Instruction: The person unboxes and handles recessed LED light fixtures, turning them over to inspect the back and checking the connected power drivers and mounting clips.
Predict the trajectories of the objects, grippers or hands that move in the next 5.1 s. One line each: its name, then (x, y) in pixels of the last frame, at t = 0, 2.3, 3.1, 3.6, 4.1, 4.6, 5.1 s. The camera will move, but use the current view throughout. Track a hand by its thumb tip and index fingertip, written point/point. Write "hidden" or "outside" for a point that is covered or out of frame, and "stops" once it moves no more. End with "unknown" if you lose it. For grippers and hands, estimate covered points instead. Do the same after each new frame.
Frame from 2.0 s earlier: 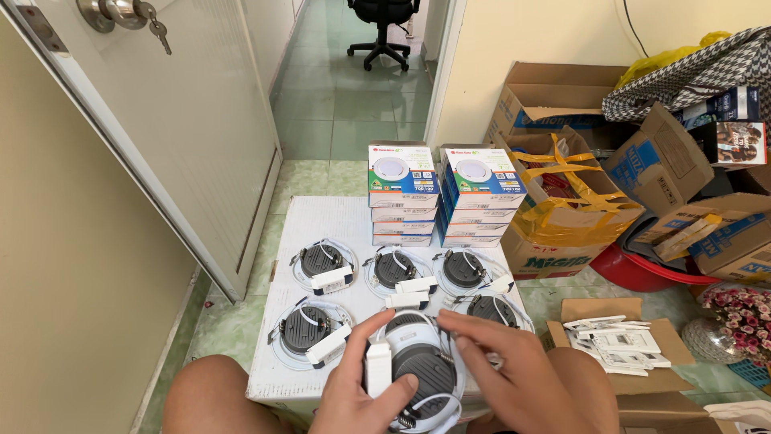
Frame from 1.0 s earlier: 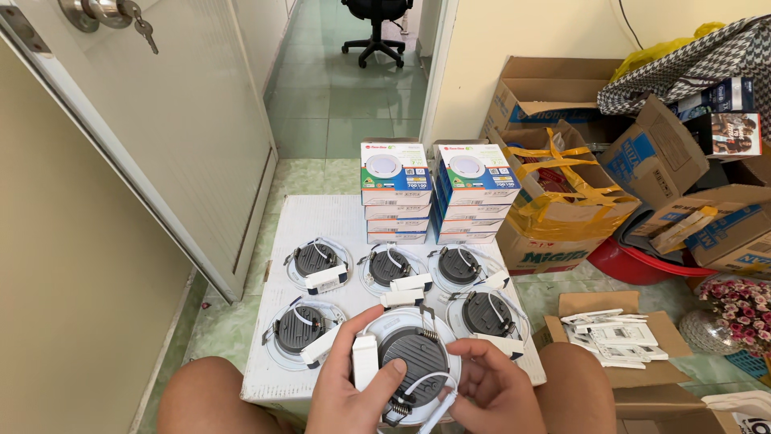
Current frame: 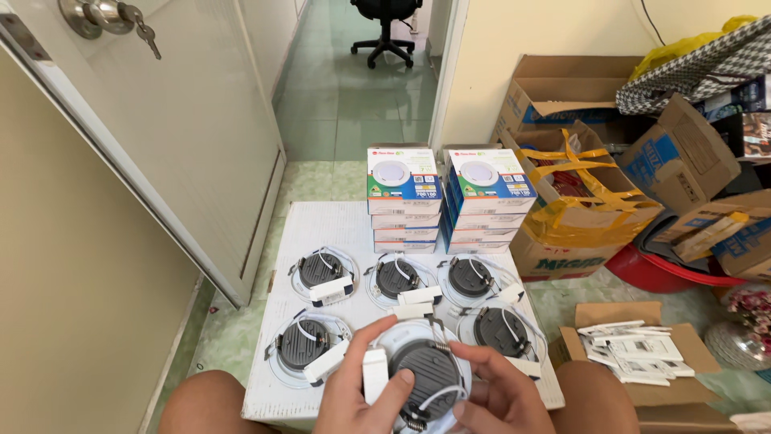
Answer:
round LED downlight with driver: (419, 376) hidden hidden (445, 377) (470, 281) (442, 272) (421, 299)
small printed downlight box: (402, 178) (399, 181) (405, 375) (420, 363) (434, 351) (431, 340) (423, 348)
left hand: (406, 374)/(399, 322) (386, 176)/(362, 187) (378, 355)/(379, 336) (424, 381)/(445, 373) (402, 303)/(420, 265) (405, 323)/(397, 269) (402, 335)/(381, 288)

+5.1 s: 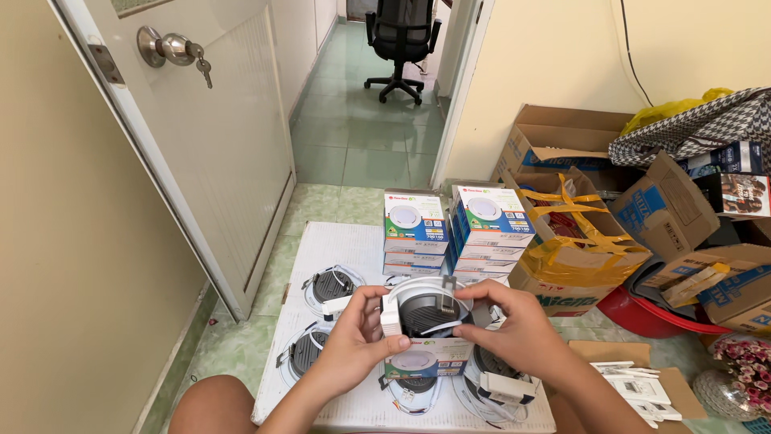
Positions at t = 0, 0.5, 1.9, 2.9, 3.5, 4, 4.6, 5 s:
round LED downlight with driver: (426, 311) (423, 322) (395, 283) hidden hidden hidden hidden hidden
small printed downlight box: (428, 353) (427, 340) (402, 319) (414, 345) (441, 364) stops
small white wire connector: hidden hidden hidden (443, 361) (453, 326) (459, 319) (466, 319) (469, 324)
left hand: (409, 342)/(391, 299) (408, 349)/(393, 297) (383, 294)/(364, 257) (399, 313)/(390, 289) (454, 334)/(457, 312) (457, 330)/(459, 304) (463, 331)/(470, 308) (465, 335)/(473, 310)
right hand: (457, 332)/(455, 298) (461, 330)/(455, 326) (410, 407)/(399, 392) (442, 380)/(446, 348) (454, 345)/(458, 315) (469, 332)/(461, 309) (483, 331)/(472, 317) (477, 330)/(468, 322)

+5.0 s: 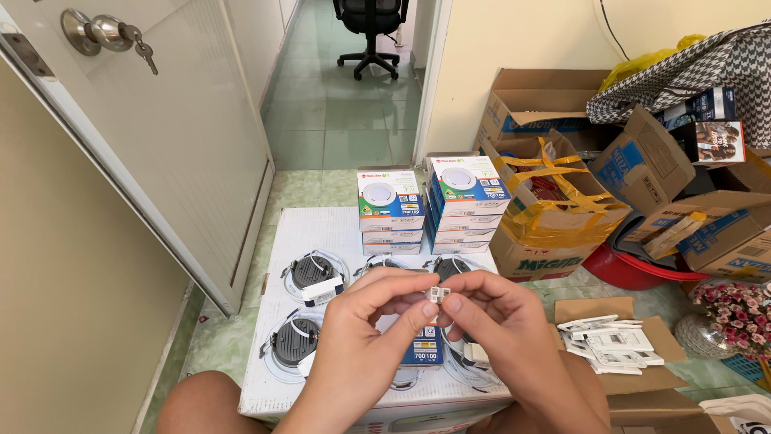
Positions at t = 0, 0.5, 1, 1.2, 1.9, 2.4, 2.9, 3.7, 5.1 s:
left hand: (433, 307)/(439, 281) (432, 306)/(433, 273) (433, 310)/(436, 279) (431, 306)/(436, 278) (440, 308)/(444, 285) (438, 306)/(440, 278) (442, 307)/(444, 277) (444, 310)/(440, 281) (451, 315)/(433, 291)
right hand: (448, 300)/(441, 293) (453, 308)/(451, 295) (446, 310)/(443, 306) (446, 311)/(445, 298) (457, 302)/(446, 307) (450, 310)/(445, 284) (443, 315)/(448, 280) (442, 314)/(450, 283) (443, 317)/(452, 292)

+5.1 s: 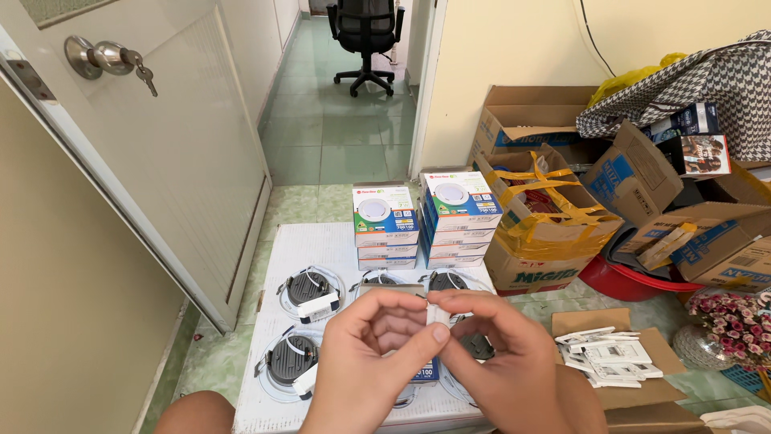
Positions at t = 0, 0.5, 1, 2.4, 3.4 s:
small printed downlight box: (417, 360) (417, 360) (417, 360) (410, 327) (402, 330)
small white wire connector: (437, 316) (438, 315) (435, 319) (426, 344) hidden
left hand: (444, 332)/(426, 308) (442, 333)/(429, 315) (426, 328)/(425, 308) (386, 354)/(376, 314) (367, 324)/(352, 326)
right hand: (437, 334)/(445, 309) (437, 336)/(443, 308) (429, 339)/(437, 309) (429, 359)/(427, 337) (438, 323)/(428, 316)

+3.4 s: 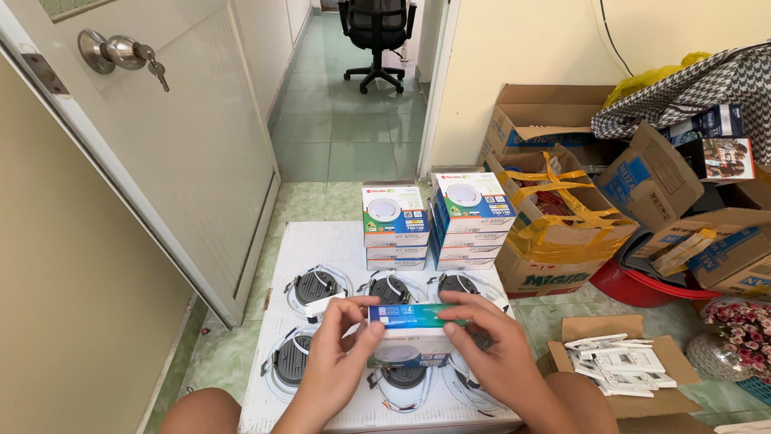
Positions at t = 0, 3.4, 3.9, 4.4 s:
small printed downlight box: (412, 333) (316, 242) stops
round LED downlight with driver: (476, 341) (476, 341) (499, 350) (493, 343)
left hand: (376, 325)/(360, 327) (214, 364)/(194, 358) (457, 394)/(443, 373) (481, 372)/(460, 380)
right hand: (448, 326)/(438, 319) (509, 382)/(543, 344) (525, 336)/(510, 332) (514, 341)/(505, 332)

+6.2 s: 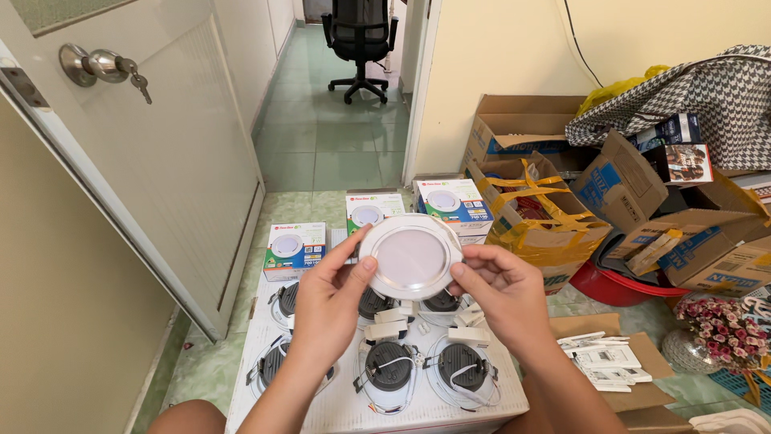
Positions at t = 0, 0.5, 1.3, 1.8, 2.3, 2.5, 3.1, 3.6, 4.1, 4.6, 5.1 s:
round LED downlight with driver: (411, 257) (415, 256) (419, 252) (420, 244) (418, 247) (416, 242) (423, 245) (430, 255) (455, 275) (456, 269) (427, 247)
left hand: (372, 262)/(369, 230) (377, 274)/(370, 241) (379, 271)/(375, 243) (365, 278)/(379, 228) (387, 267)/(374, 252) (388, 265)/(374, 263) (391, 267)/(390, 252) (398, 274)/(394, 246) (436, 286)/(452, 251) (427, 285)/(437, 250) (384, 265)/(384, 241)
right hand: (457, 273)/(461, 253) (457, 271)/(466, 244) (459, 271)/(467, 245) (461, 256)/(458, 230) (463, 249)/(452, 254) (462, 248)/(454, 258) (463, 258)/(460, 248) (459, 269)/(461, 241) (435, 285)/(435, 264) (443, 284)/(449, 257) (462, 254)/(464, 231)

